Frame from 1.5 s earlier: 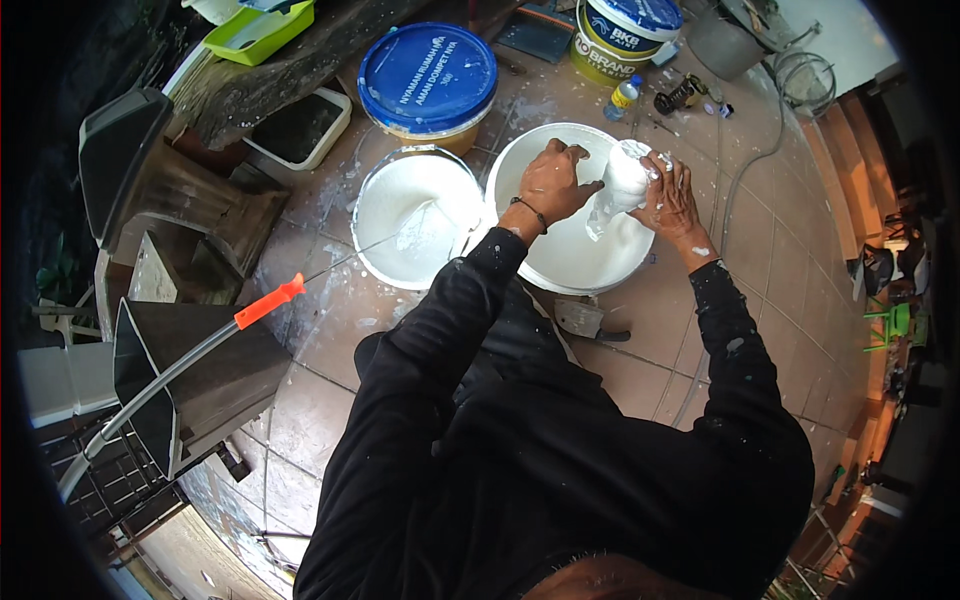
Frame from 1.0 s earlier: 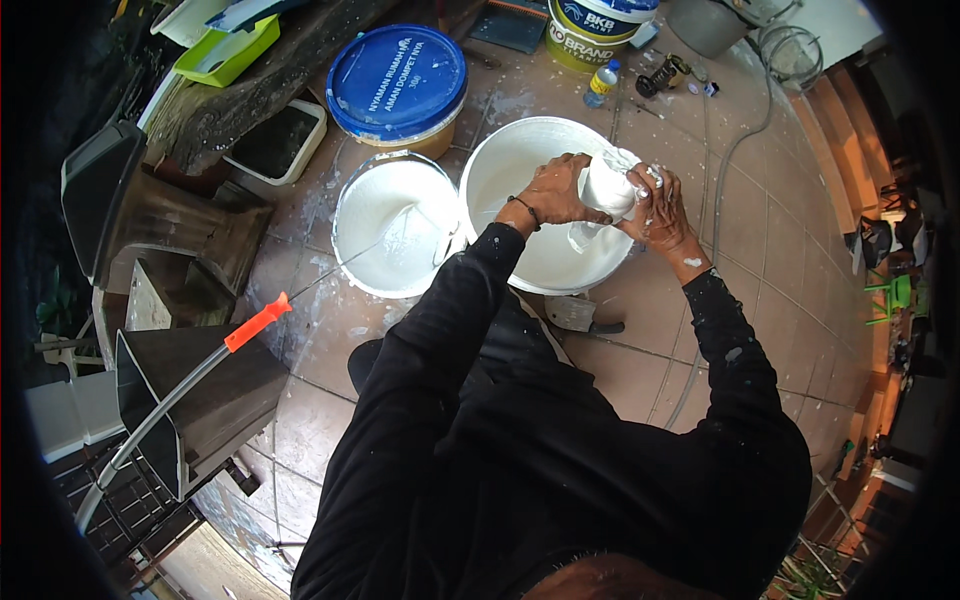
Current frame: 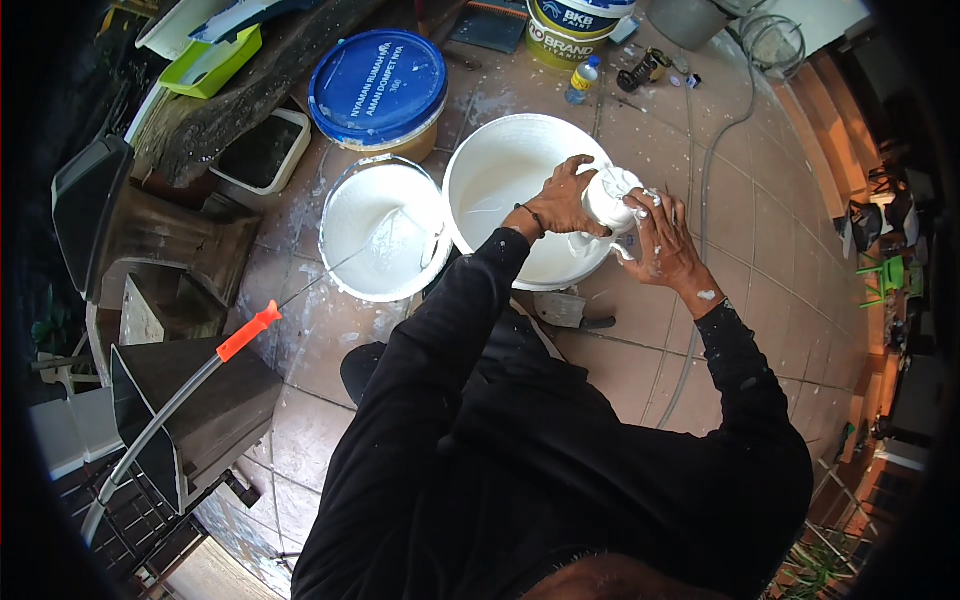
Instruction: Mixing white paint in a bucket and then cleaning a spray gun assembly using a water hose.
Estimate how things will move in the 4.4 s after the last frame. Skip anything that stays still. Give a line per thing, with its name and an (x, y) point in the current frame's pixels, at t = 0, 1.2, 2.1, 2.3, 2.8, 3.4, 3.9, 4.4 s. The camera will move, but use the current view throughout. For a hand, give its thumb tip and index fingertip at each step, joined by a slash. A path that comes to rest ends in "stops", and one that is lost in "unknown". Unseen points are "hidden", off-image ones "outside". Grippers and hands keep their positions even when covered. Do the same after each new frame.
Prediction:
clear plastic scoop container coated in white paint: (610, 201) (624, 219) (624, 225) (629, 227) (620, 221) (615, 221) stops
left hand: (603, 237)/(604, 174) (612, 254)/(620, 191) (610, 255)/(621, 198) (612, 256)/(624, 199) (608, 257)/(614, 192) (598, 265)/(600, 184) (554, 208)/(525, 149) (524, 206)/(491, 156)
right hand: (627, 250)/(627, 202) (643, 252)/(648, 219) (645, 251)/(653, 220) (655, 249)/(669, 216) (661, 243)/(677, 214) (669, 233)/(684, 206) (657, 217)/(674, 174) (616, 198)/(623, 145)

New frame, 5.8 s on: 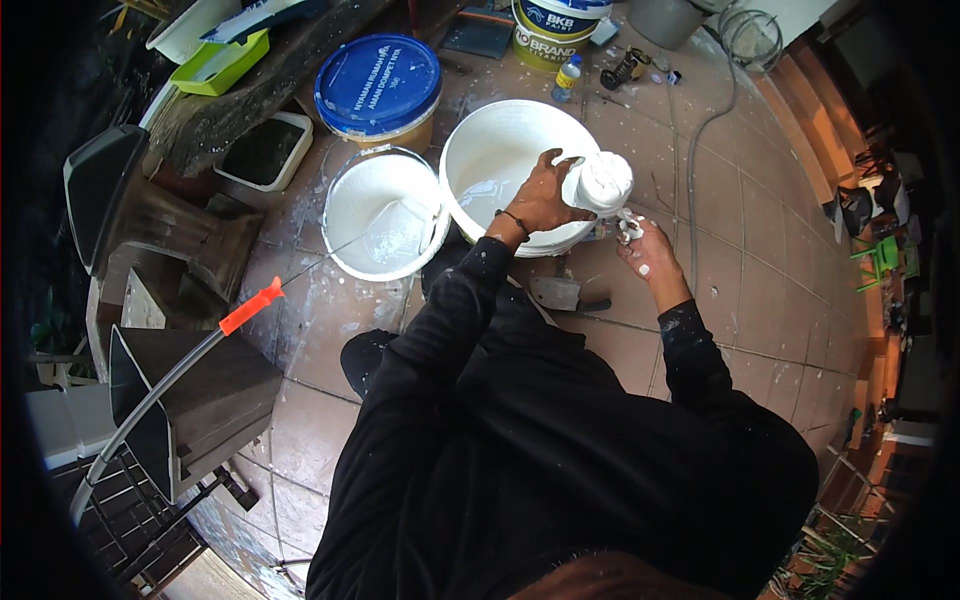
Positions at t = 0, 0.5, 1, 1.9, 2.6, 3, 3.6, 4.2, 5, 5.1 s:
clear plastic scoop container coated in white paint: (598, 184) (590, 166) (540, 124) (487, 154) (481, 165) stops
left hand: (592, 218)/(576, 157) (584, 204)/(564, 147) (546, 161)/(509, 126) (438, 162)/(415, 158) (517, 194)/(483, 164) (471, 174)/(426, 148) (386, 222)/(330, 216) (384, 243)/(324, 249) (283, 299)/(279, 304) (281, 299)/(282, 310)

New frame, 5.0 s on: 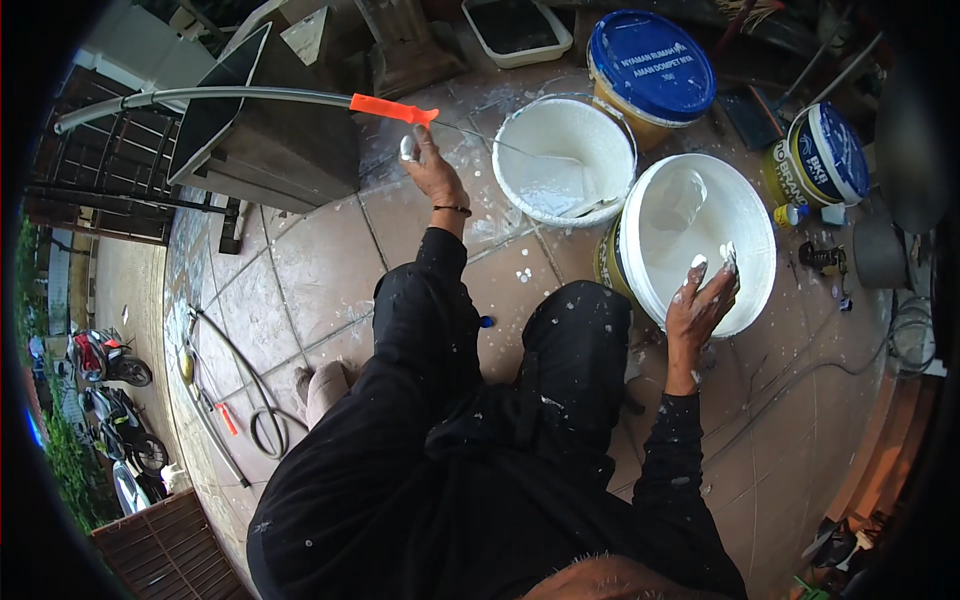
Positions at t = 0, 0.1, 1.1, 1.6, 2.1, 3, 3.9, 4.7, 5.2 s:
pale pink towel: (322, 390) (322, 390) (322, 390) (336, 400) (296, 460) (407, 579) (407, 579) (407, 579) hidden
metal water spray gun on a grey hose: (194, 318) (194, 318) (194, 318) (194, 318) (194, 318) hidden (199, 327) (375, 294) (371, 301)
left hand: (426, 130)/(418, 133) (424, 130)/(413, 141) (280, 362)/(255, 380) (300, 424)/(309, 456) (262, 527)/(242, 539) (280, 405)/(265, 428) (333, 386)/(301, 400) (353, 314)/(326, 329) (384, 309)/(354, 300)
right hand: (695, 267)/(726, 257) (697, 268)/(728, 259) (728, 274)/(742, 253) unknown

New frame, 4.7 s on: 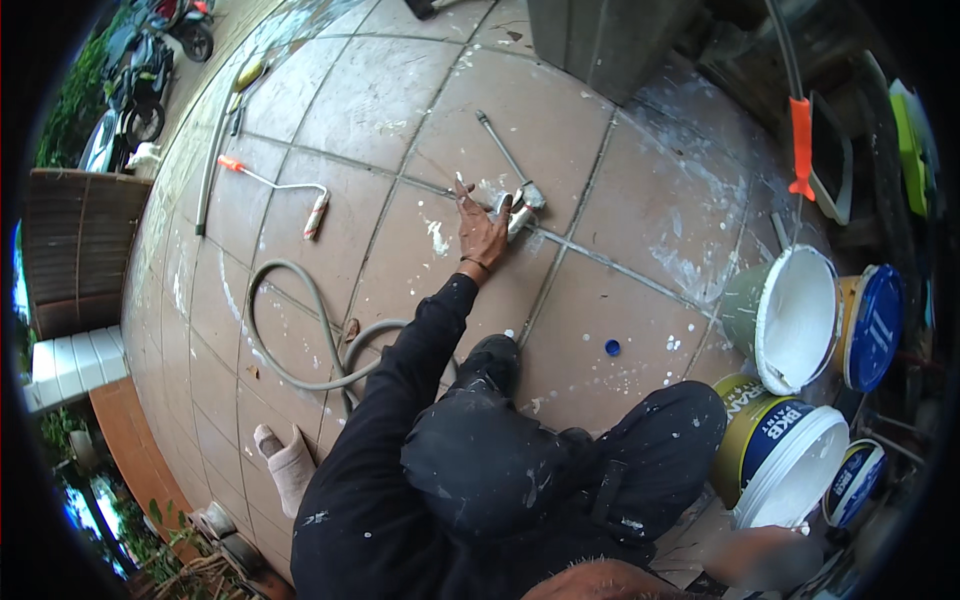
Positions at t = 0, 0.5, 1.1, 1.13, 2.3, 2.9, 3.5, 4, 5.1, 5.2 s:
metal water spray gun on a grey hose: (523, 198) (558, 211) (722, 164) (746, 178) (802, 301) stops
left hand: (505, 205)/(455, 184) (541, 235)/(526, 196) (823, 271)/(786, 111) (836, 267)/(819, 125) (809, 358)/(835, 256) (805, 355)/(835, 249) (809, 358)/(836, 253) (810, 358)/(842, 257) (806, 365)/(838, 260) (805, 366)/(838, 262)

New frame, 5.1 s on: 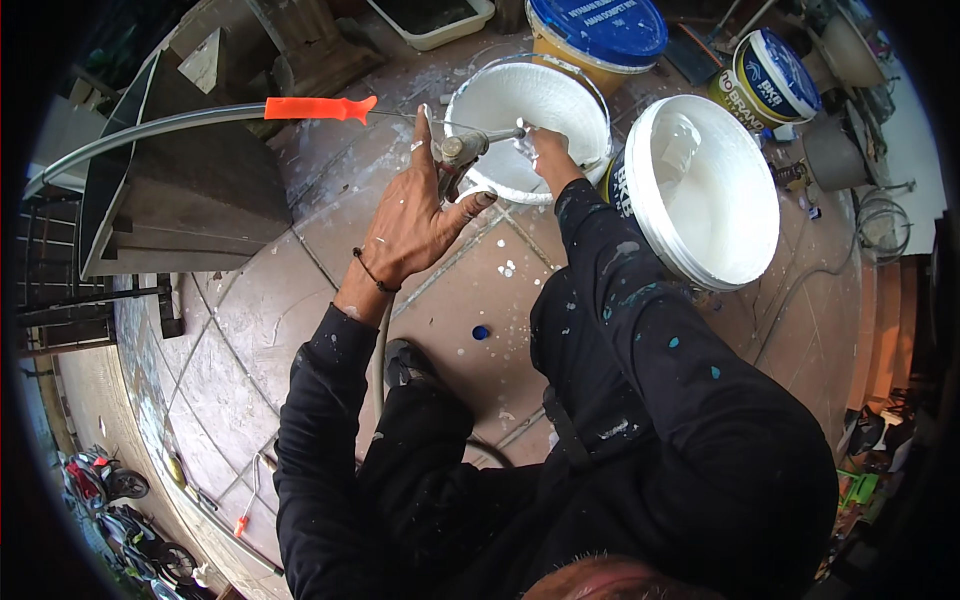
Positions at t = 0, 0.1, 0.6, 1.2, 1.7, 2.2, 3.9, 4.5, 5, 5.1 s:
metal water spray gun on a grey hose: (463, 148) (465, 149) (473, 151) (451, 145) (466, 147) (454, 120) (486, 137) (474, 130) (458, 119) (460, 121)
left hand: (499, 197)/(415, 107) (500, 200)/(415, 109) (503, 202)/(422, 107) (488, 195)/(394, 108) (498, 199)/(402, 102) (478, 153)/(389, 84) (523, 191)/(423, 85) (513, 180)/(417, 84) (502, 174)/(395, 74) (503, 175)/(397, 75)
right hand: (524, 124)/(521, 125) (524, 122)/(520, 122) (532, 115)/(532, 115) (534, 127)/(526, 123) (536, 121)/(525, 115) (530, 113)/(526, 115) (546, 111)/(534, 112) (517, 126)/(515, 127) stops

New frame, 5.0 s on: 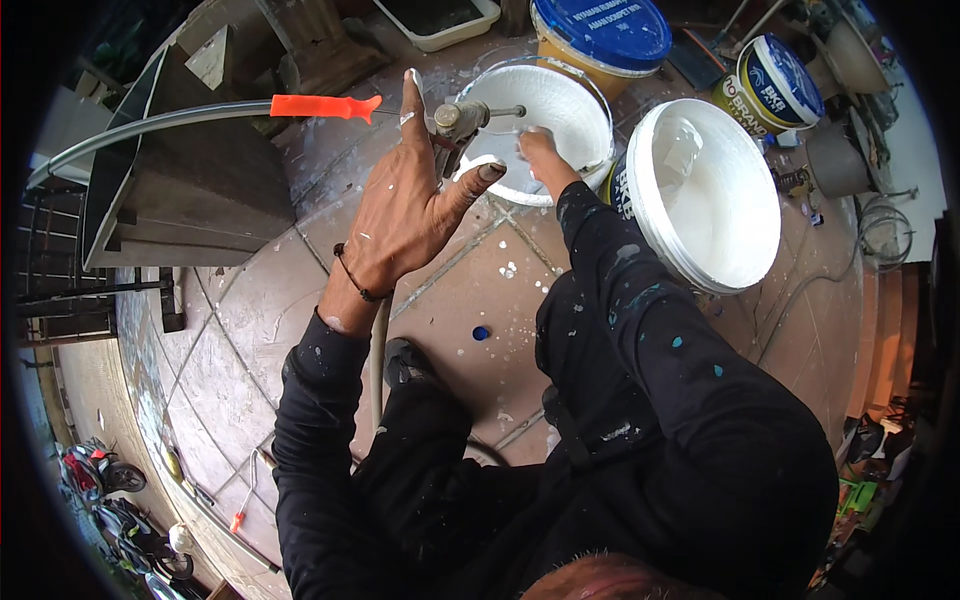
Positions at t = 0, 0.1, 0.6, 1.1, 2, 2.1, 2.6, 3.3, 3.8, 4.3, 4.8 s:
metal water spray gun on a grey hose: (461, 118) (463, 121) (472, 126) (482, 131) (468, 127) (469, 129) (493, 138) (566, 200) (586, 224) stops
left hand: (503, 173)/(400, 74) (504, 174)/(401, 75) (516, 184)/(415, 75) (521, 189)/(422, 81) (514, 193)/(408, 78) (515, 194)/(408, 79) (525, 172)/(413, 96) (453, 70)/(483, 100) (508, 104)/(517, 117) (511, 116)/(516, 132) (509, 133)/(512, 144)
right hand: (517, 126)/(514, 132) (523, 124)/(517, 129) (525, 124)/(516, 130) (528, 126)/(518, 127) (521, 127)/(522, 115) (522, 122)/(522, 110) (546, 117)/(505, 150) (544, 202)/(538, 219) (558, 216)/(554, 241) (556, 217)/(554, 237) (557, 225)/(558, 247)

